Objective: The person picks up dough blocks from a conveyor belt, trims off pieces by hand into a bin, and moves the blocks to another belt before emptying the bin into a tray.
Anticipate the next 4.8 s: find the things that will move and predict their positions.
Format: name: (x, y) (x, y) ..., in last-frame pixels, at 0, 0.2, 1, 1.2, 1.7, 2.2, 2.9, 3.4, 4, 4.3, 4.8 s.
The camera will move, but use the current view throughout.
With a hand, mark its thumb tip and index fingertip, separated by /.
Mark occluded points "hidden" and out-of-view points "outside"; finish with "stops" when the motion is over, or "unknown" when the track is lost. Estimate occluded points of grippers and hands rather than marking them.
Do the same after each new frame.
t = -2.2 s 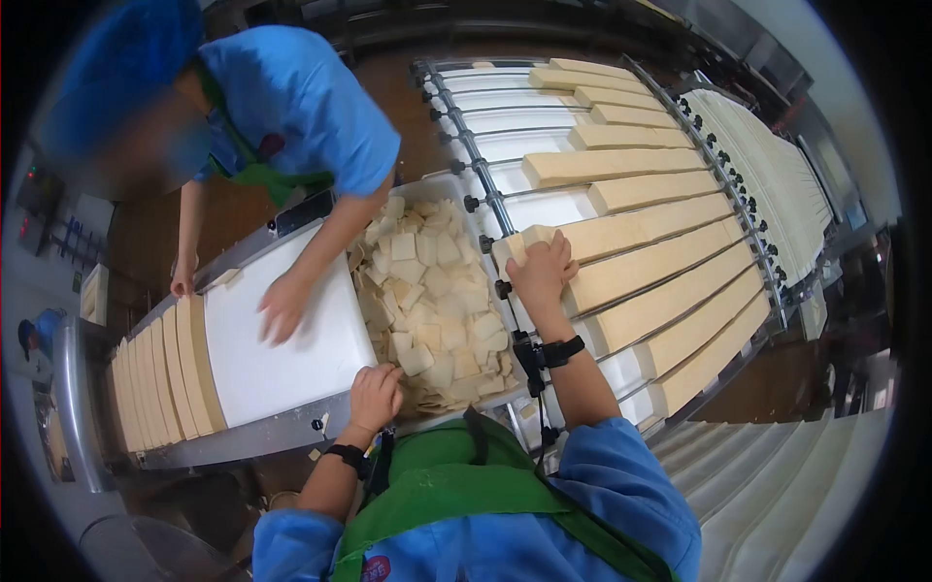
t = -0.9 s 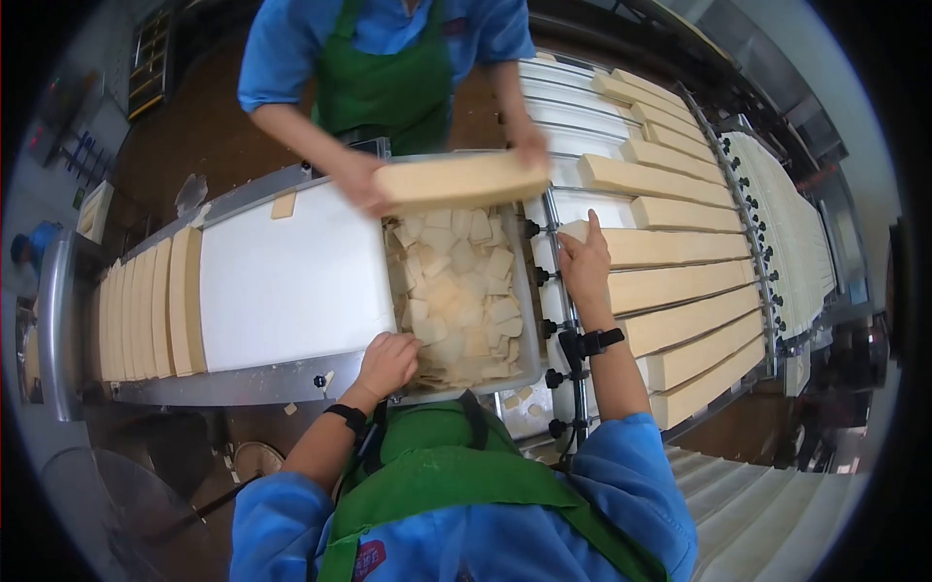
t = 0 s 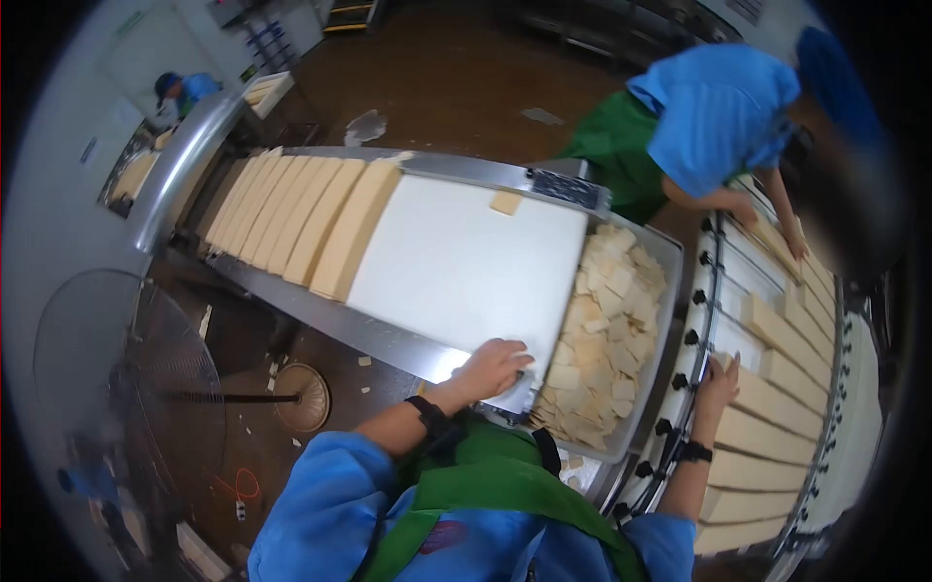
long dough block: (354, 230) (354, 230) (340, 210) (341, 213) (498, 265) (713, 339) (777, 363) (773, 362) (761, 352) (762, 352) (780, 362)
left hand: (512, 373)/(529, 358) (409, 314)/(399, 289) (359, 285)/(325, 260) (359, 286)/(327, 261) (437, 330)/(430, 287) (632, 338)/(654, 298) (716, 323)/(733, 307) (718, 322)/(731, 307) (718, 329)/(732, 309) (717, 329)/(730, 311) (707, 319)/(721, 292)
right hand: (710, 367)/(712, 359) (696, 355)/(704, 344) (369, 185)/(389, 165) (365, 187)/(386, 167) (529, 242)/(573, 237) (741, 335)/(755, 355) (739, 362)/(755, 355) (716, 372)/(744, 371) (772, 344)/(782, 355) (769, 347)/(781, 356) (732, 323)/(751, 315)

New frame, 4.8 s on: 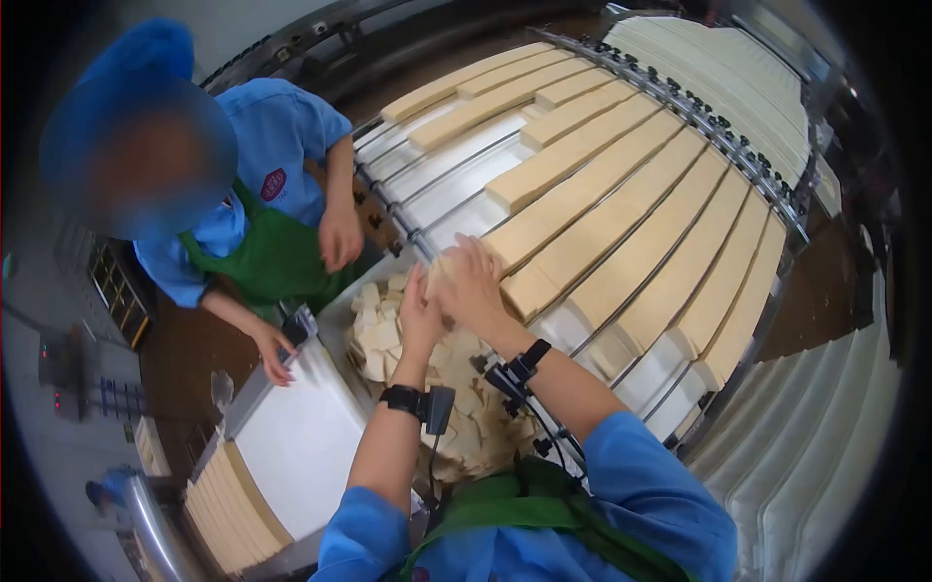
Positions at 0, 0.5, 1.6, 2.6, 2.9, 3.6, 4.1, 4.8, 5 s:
long dough block: (517, 237) (511, 244) (535, 231) stops
long dough block: (246, 502) (246, 502) (246, 502) (246, 502) (246, 502) (274, 483) (317, 447) (622, 466) (659, 444)
left hand: (434, 297)/(418, 264) (413, 453)/(415, 436) (410, 500)/(393, 485) (325, 511)/(328, 508) (289, 511)/(278, 508) (288, 535)/(262, 536) (309, 514)/(288, 500) (540, 536)/(564, 538) (578, 515)/(609, 518)
right hand: (445, 276)/(450, 246) (452, 290)/(449, 276) (455, 287)/(451, 274) (372, 402)/(363, 394) (301, 460)/(291, 451) (223, 471)/(220, 449) (274, 415)/(294, 381) (679, 405)/(700, 393) (697, 385)/(716, 368)

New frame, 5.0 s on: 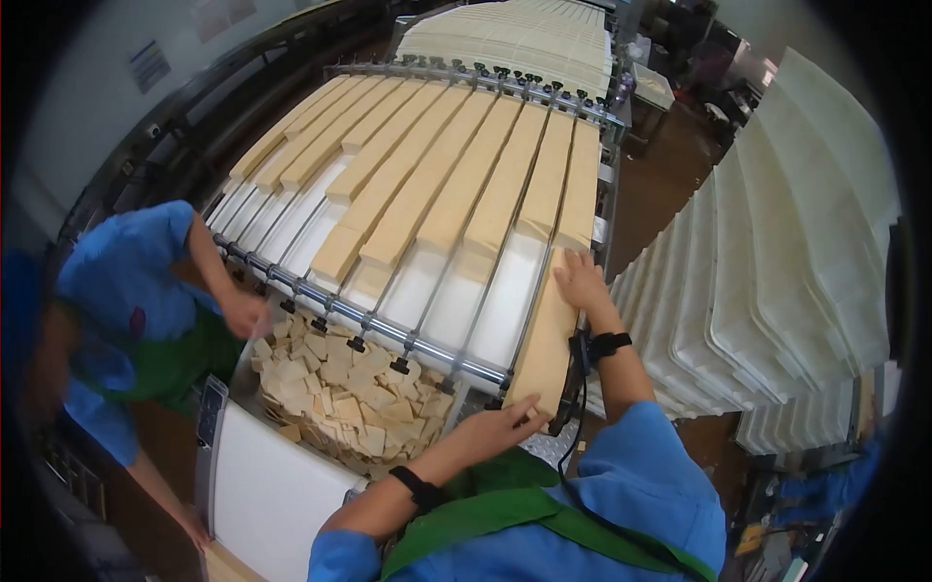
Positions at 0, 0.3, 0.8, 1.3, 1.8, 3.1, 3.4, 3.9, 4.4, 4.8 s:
long dough block: (548, 335) (558, 307) (561, 288) (557, 286) (566, 264) (571, 231) stops
long dough block: outside outside outside outside outside (256, 580) (256, 563) (310, 445) (493, 338) (511, 308)
left hand: (512, 430)/(541, 416) (524, 402)/(546, 386) (377, 425)/(371, 421) (357, 488)/(353, 484) (341, 504)/(336, 497) outside outside (325, 511)/(288, 501) (467, 436)/(477, 414) (493, 394)/(489, 369)
right hand: (556, 274)/(568, 254) (558, 296)/(569, 272) (540, 394)/(519, 380) (516, 394)/(521, 353) (520, 371)/(527, 335) (224, 571)/(208, 552) (224, 542)/(207, 515) (310, 391)/(317, 351) (514, 252)/(528, 248) (524, 237)/(531, 223)

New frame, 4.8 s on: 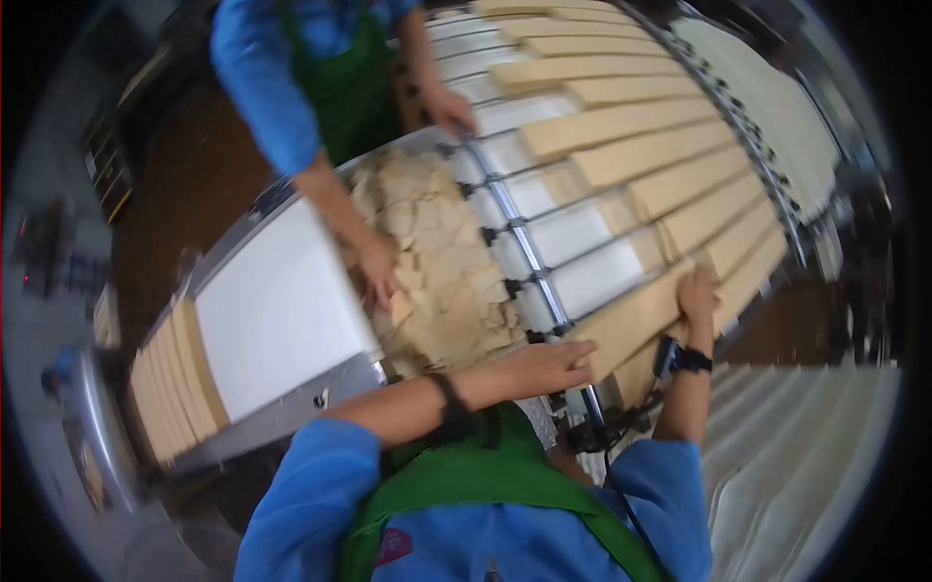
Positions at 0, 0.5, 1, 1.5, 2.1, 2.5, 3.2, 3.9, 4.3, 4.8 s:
long dough block: (633, 323) (671, 296) hidden hidden hidden (688, 284) stops
long dough block: (179, 382) (179, 382) (179, 382) (179, 382) (179, 382) (179, 382) (200, 359) (186, 358) (197, 356) (313, 295)
left hand: (574, 387)/(590, 363) (495, 328)/(486, 304) (356, 485)/(349, 479) (381, 524)/(376, 521) (365, 487)/(361, 483) (301, 440)/(293, 437) (220, 401)/(204, 417) (219, 395)/(198, 405) (230, 396)/(204, 397) (308, 362)/(277, 332)
right hand: (685, 275)/(696, 268) (583, 323)/(588, 289) (511, 265)/(533, 242) (489, 279)/(518, 273) (507, 268)/(546, 237) (505, 281)/(535, 261) (394, 281)/(397, 272) (181, 331)/(178, 304) (185, 323)/(189, 294) (345, 244)/(391, 219)

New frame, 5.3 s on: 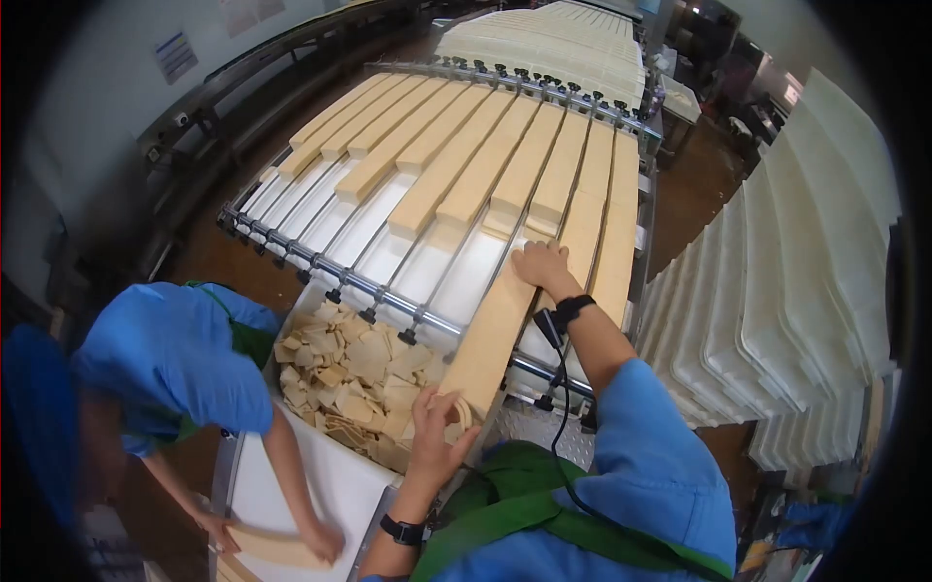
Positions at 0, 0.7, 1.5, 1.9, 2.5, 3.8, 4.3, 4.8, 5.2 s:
long dough block: (491, 335) (505, 298) (525, 253) (530, 235) (531, 245) stops
long dough block: outside outside outside outside (271, 570) (324, 470) (438, 321) (457, 284) (478, 240)
left hand: (471, 428)/(449, 392) (491, 365)/(479, 334) (392, 427)/(368, 408) (340, 515)/(322, 507) outside (342, 528)/(307, 525) (415, 404)/(375, 370) (435, 348)/(415, 316) (419, 334)/(411, 305)
right hand: (515, 254)/(531, 251) (535, 229)/(539, 222) (489, 346)/(475, 342) (484, 339)/(473, 333) (306, 495)/(293, 483) (290, 435)/(305, 396) (467, 246)/(488, 243) (491, 212)/(501, 208) (440, 291)/(423, 276)

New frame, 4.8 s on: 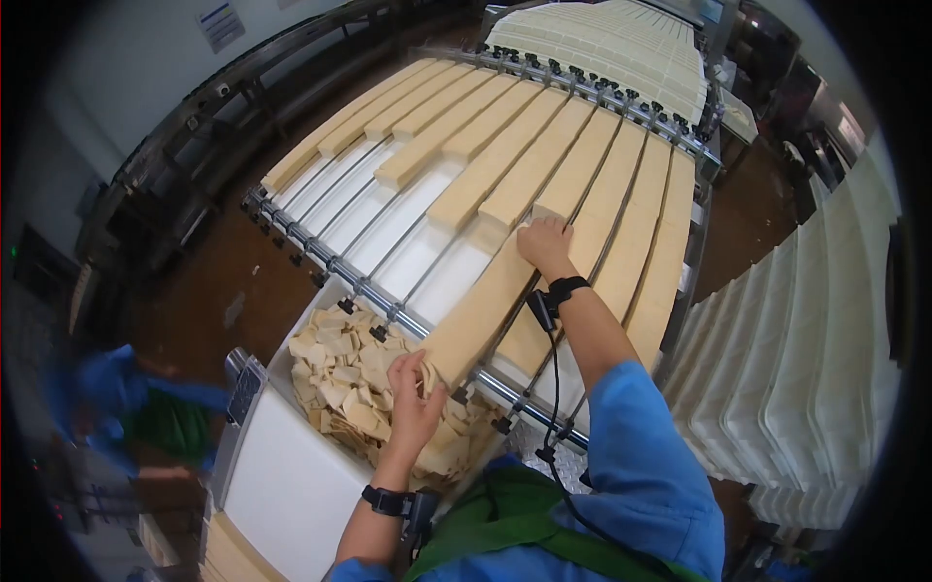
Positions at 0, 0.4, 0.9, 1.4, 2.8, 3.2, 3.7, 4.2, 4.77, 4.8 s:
long dough block: (479, 308) (504, 268) (511, 261) (523, 270) stops
long dough block: (240, 553) (240, 553) (240, 553) (253, 551) (328, 440) (404, 326) (432, 294) (456, 264) stops
left hand: (440, 387)/(423, 352) (428, 365)/(422, 334) (323, 487)/(299, 479) (293, 579)/outside (321, 505)/(284, 491) (352, 407)/(317, 370) (388, 354)/(376, 319) (393, 338)/(374, 319) (417, 292)/(399, 296) (418, 291)/(398, 297)
right hand: (526, 232)/(539, 227) (454, 325)/(438, 306) (428, 355)/(413, 344) (282, 509)/(266, 487) (314, 389)/(343, 358) (454, 248)/(475, 250) (474, 230)/(478, 215) (405, 331)/(403, 291) unknown

